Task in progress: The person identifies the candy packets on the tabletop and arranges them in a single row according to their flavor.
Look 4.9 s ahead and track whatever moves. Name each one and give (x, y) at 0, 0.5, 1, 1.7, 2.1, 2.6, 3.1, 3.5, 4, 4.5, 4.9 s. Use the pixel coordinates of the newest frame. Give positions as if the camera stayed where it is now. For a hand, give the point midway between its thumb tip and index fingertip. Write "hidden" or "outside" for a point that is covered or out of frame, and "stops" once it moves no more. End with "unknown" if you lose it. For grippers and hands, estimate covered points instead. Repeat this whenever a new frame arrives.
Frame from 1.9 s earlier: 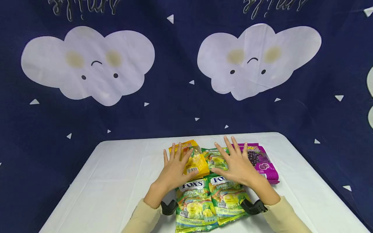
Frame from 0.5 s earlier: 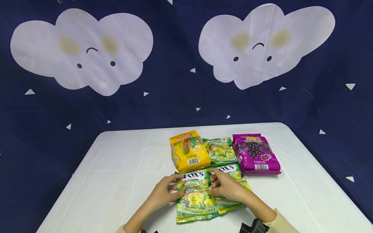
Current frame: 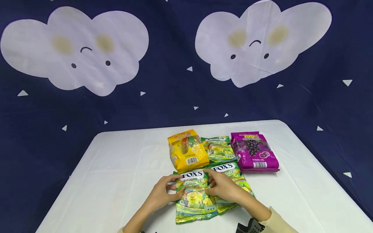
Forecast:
green Fox's candy packet: (195, 195) (195, 195) (194, 197) (185, 195) (176, 189) (161, 180) (148, 172) (137, 169) (133, 163) stops
left hand: (183, 187) (183, 188) (183, 188) (172, 185) (163, 179) (147, 173) (135, 165) (126, 162) (120, 157) stops
right hand: (204, 181) (203, 183) (203, 185) (196, 183) (189, 177) (173, 172) (161, 167) (151, 162) (145, 160) stops

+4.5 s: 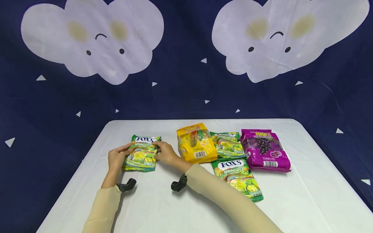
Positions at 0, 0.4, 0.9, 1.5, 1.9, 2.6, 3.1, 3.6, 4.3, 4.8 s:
left hand: (131, 146) (131, 148) (131, 148) (132, 148) (136, 149) (174, 167) (193, 175) (208, 177) (214, 181) (213, 181)
right hand: (153, 150) (153, 151) (154, 150) (155, 154) (158, 161) (178, 171) (200, 174) (227, 169) (249, 172) (245, 173)

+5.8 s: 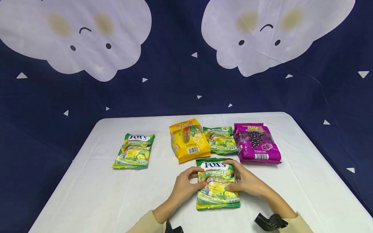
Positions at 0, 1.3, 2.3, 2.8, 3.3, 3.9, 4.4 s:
green Fox's candy packet: (217, 184) (206, 181) (165, 159) (156, 151) (160, 150) (159, 152) (159, 155)
left hand: (207, 177) (195, 170) (154, 148) (147, 140) (150, 141) (150, 143) (149, 146)
right hand: (225, 174) (215, 172) (176, 151) (167, 144) (169, 143) (169, 145) (168, 147)

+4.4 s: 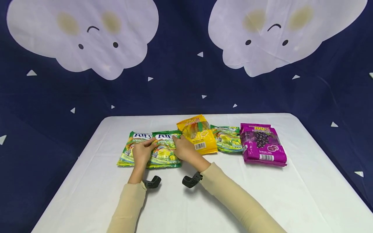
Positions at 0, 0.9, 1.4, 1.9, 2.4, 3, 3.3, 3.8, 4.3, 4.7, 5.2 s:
green Fox's candy packet: (165, 150) (163, 154) (162, 154) (159, 155) stops
left hand: (156, 141) (153, 145) (153, 146) (150, 146) (148, 146) (148, 147) (147, 146) (167, 142) (201, 142) (217, 142) (224, 143)
right hand: (174, 143) (172, 149) (171, 150) (167, 151) (165, 151) (167, 151) (171, 153) (189, 147) (208, 138) (221, 133) (231, 133)

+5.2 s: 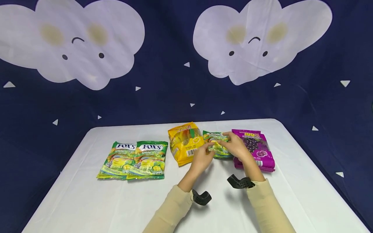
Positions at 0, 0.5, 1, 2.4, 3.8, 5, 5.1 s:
green Fox's candy packet: (217, 144) (218, 145) (220, 145) (224, 140) (199, 149) (189, 174) (189, 174)
left hand: (215, 148) (219, 150) (218, 140) (217, 135) (191, 147) (183, 172) (182, 172)
right hand: (221, 137) (227, 142) (228, 145) (235, 137) (211, 145) (200, 170) (200, 170)

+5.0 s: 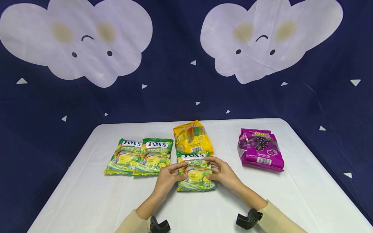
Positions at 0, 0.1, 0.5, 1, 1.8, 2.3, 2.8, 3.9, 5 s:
green Fox's candy packet: (195, 172) (195, 171) (194, 170) (191, 163) (189, 159) (187, 158) stops
yellow mango candy packet: (193, 137) (193, 137) (193, 137) (191, 132) stops
left hand: (188, 169) (188, 169) (187, 168) (185, 162) (182, 156) (178, 155) (179, 155) (179, 154) (179, 126)
right hand: (205, 168) (205, 168) (203, 166) (201, 161) (197, 156) (194, 155) (195, 155) (195, 155) (203, 127)

